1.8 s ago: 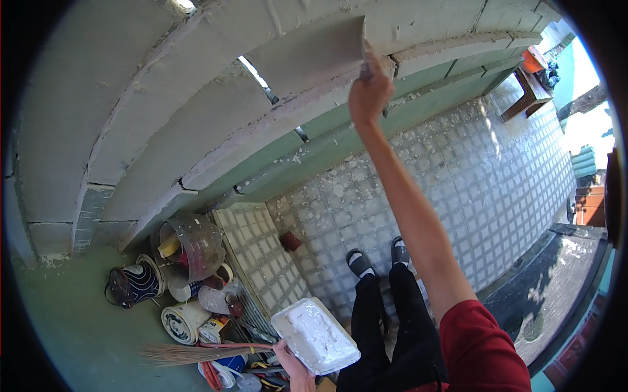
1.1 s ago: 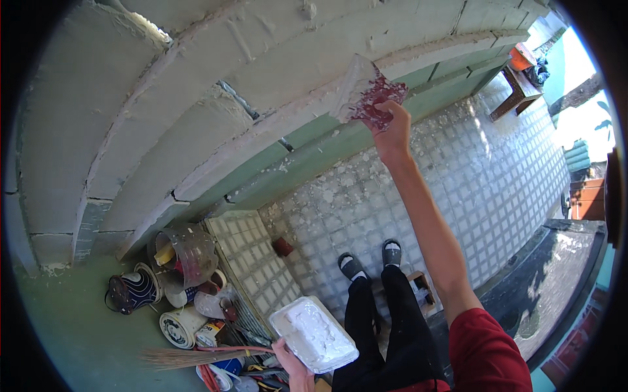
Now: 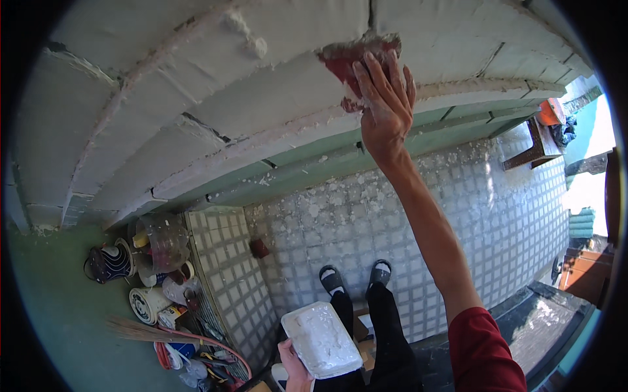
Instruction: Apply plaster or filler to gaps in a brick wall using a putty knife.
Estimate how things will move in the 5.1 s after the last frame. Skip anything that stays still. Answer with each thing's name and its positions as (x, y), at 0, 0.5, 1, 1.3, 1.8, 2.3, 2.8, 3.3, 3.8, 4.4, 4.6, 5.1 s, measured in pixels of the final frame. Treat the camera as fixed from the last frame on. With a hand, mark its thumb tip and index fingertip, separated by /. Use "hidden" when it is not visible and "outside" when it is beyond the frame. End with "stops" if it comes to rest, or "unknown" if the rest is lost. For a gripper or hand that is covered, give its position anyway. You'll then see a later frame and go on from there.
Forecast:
red plastic putty knife: (359, 66) (362, 83) (361, 66) (381, 96) (292, 91) (323, 76) (340, 74) (346, 74) (367, 74) (342, 80) (240, 109) (376, 108)
white plastic tray of filler: (322, 340) (306, 337) (302, 343) (301, 347) (290, 349) (282, 349) (276, 346) (274, 346) (273, 348) (270, 349) (268, 350) (279, 351)
left hand: (283, 341)/(301, 330) (270, 336)/(287, 326) (266, 343)/(283, 335) (266, 346)/(283, 336) (254, 348)/(271, 338) (246, 348)/(263, 337) (242, 344)/(258, 333) (239, 344)/(255, 333) (237, 346)/(253, 335) (236, 345)/(251, 333) (234, 347)/(248, 335) (243, 347)/(260, 337)
right hand: (380, 94)/(358, 65) (373, 113)/(354, 87) (375, 97)/(355, 70) (391, 130)/(379, 106) (313, 118)/(292, 79) (327, 114)/(322, 72) (343, 108)/(339, 63) (343, 117)/(344, 68) (372, 102)/(371, 60) (340, 108)/(339, 64) (253, 135)/(231, 103) (375, 133)/(366, 112)

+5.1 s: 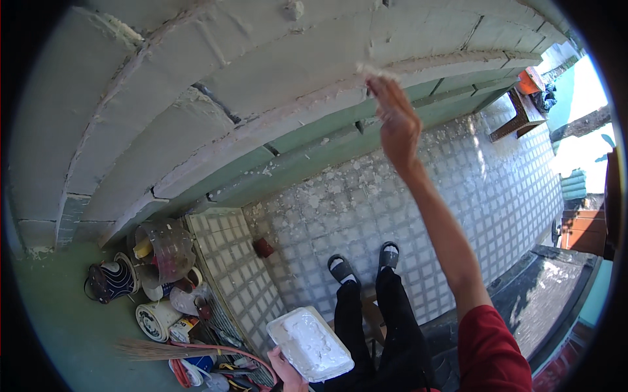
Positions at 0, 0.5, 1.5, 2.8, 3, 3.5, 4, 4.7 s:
red plastic putty knife: (379, 78) (377, 75) (409, 53) (381, 40) (373, 62) (367, 55) (383, 42) (317, 68)
white plastic tray of filler: (310, 344) (332, 338) (352, 327) (344, 325) (345, 325) (339, 329) (336, 331) (331, 340)
left hand: (272, 347)/(287, 333) (294, 344)/(308, 330) (314, 335)/(329, 319) (304, 332)/(321, 317) (305, 332)/(321, 318) (298, 334)/(314, 321) (295, 336)/(310, 323) (291, 348)/(306, 332)
right hand: (379, 102)/(372, 82) (375, 92)/(369, 70) (414, 61)/(414, 53) (414, 44)/(393, 32) (402, 76)/(380, 65) (368, 76)/(370, 48) (378, 69)/(385, 37) (331, 90)/(322, 59)

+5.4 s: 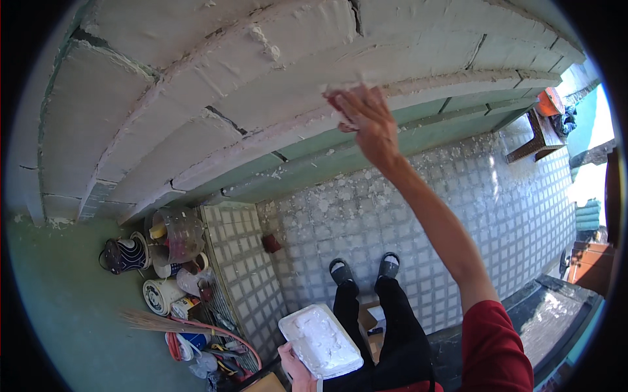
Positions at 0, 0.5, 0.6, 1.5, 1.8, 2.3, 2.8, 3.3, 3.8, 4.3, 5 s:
red plastic putty knife: (351, 103) (372, 103) (361, 80) (384, 102) (419, 94) (411, 52) (337, 76) (353, 65) (367, 71) (357, 87) (353, 64)
white plastic tray of filler: (321, 341) (323, 344) (321, 344) (317, 345) (316, 343) (311, 337) (306, 328) (309, 334) (314, 337) (316, 338) (315, 344)
left hand: (284, 344)/(300, 331) (286, 347)/(302, 334) (286, 347)/(301, 335) (282, 348)/(298, 335) (280, 344)/(296, 331) (275, 339)/(290, 327) (270, 326)/(285, 313) (274, 334)/(289, 320) (276, 338)/(290, 326) (279, 340)/(295, 327) (279, 347)/(295, 333)
right hand: (342, 120)/(338, 97) (367, 119)/(359, 99) (358, 104)/(349, 80) (383, 112)/(375, 95) (417, 103)/(418, 96) (394, 67)/(406, 52) (340, 98)/(344, 62) (354, 86)/(354, 54) (372, 85)/(366, 57) (369, 102)/(350, 84) (362, 84)/(343, 69)

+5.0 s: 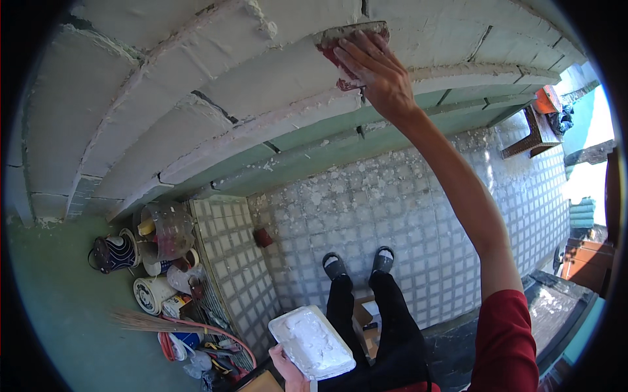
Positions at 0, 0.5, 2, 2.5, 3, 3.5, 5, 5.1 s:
red plastic putty knife: (353, 51) (427, 61) (387, 62) (436, 52) (439, 50) (448, 56) (405, 76) (376, 80)
white plastic tray of filler: (312, 343) (315, 341) (311, 339) (310, 339) (316, 338) (327, 338) stops
left hand: (275, 347)/(290, 332) (278, 344)/(293, 329) (274, 340)/(289, 328) (273, 338)/(289, 329) (277, 339)/(293, 329) (284, 340)/(303, 330) (289, 341)/(305, 332) (291, 341)/(308, 331)
right hand: (362, 72)/(343, 55) (420, 67)/(418, 63) (388, 70)/(388, 61) (435, 55)/(438, 53) (441, 62)/(441, 53) (450, 63)/(450, 58) (404, 81)/(409, 75) (379, 85)/(382, 80)

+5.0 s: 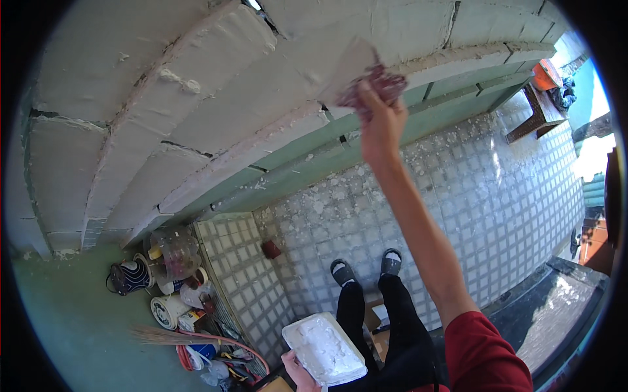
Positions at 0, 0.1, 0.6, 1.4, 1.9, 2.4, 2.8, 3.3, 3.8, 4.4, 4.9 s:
red plastic putty knife: (365, 81) (332, 94) (308, 89) (320, 87) (350, 55) (321, 67) (276, 89) (309, 79) (340, 73) (389, 28) (518, 189)
white plastic tray of filler: (324, 349) (323, 350) (317, 350) (302, 347) (303, 347) (305, 345) (305, 345) (310, 346) (320, 348) (327, 348) (339, 342)
left hand: (285, 351)/(302, 342) (287, 351)/(304, 341) (280, 355)/(296, 342) (266, 347)/(282, 337) (266, 348)/(283, 339) (268, 346)/(284, 338) (268, 346)/(285, 336) (269, 345)/(290, 338) (278, 348)/(299, 339) (287, 351)/(303, 339) (288, 347)/(318, 323)
right hand: (364, 88)/(370, 79) (336, 99)/(340, 91) (311, 96)/(311, 86) (318, 90)/(320, 88) (354, 62)/(354, 58) (328, 65)/(324, 62) (285, 92)/(279, 87) (326, 81)/(331, 74) (353, 71)/(353, 69) (393, 29)/(397, 27) (528, 205)/(530, 175)

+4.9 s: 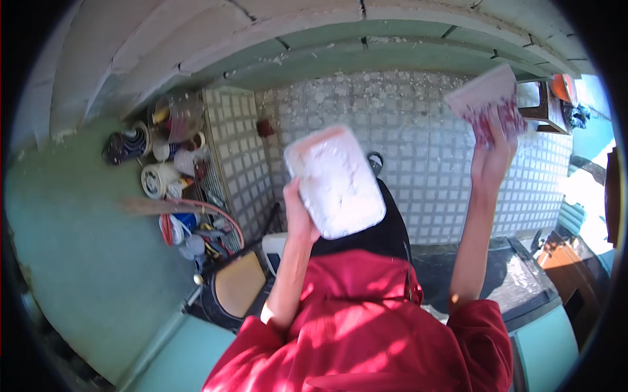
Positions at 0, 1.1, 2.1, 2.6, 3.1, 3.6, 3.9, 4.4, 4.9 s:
red plastic putty knife: (487, 104) (387, 155) (500, 100) (452, 4) outside (451, 1) outside outside outside
white plastic tray of filler: (335, 182) (383, 163) (427, 133) (356, 160) (349, 174) (351, 184) (351, 188) (356, 191) (356, 190)
left hand: (294, 177)/(318, 166) (343, 143)/(358, 128) (392, 125)/(406, 116) (326, 158)/(336, 146) (320, 171)/(332, 162) (322, 182)/(333, 173) (321, 185)/(333, 177) (328, 188)/(339, 181) (327, 187)/(339, 180)
right hand: (492, 115)/(499, 101) (380, 165)/(381, 151) (514, 108)/(503, 96) (449, 10)/(446, 6) outside (447, 9)/outside outside outside outside

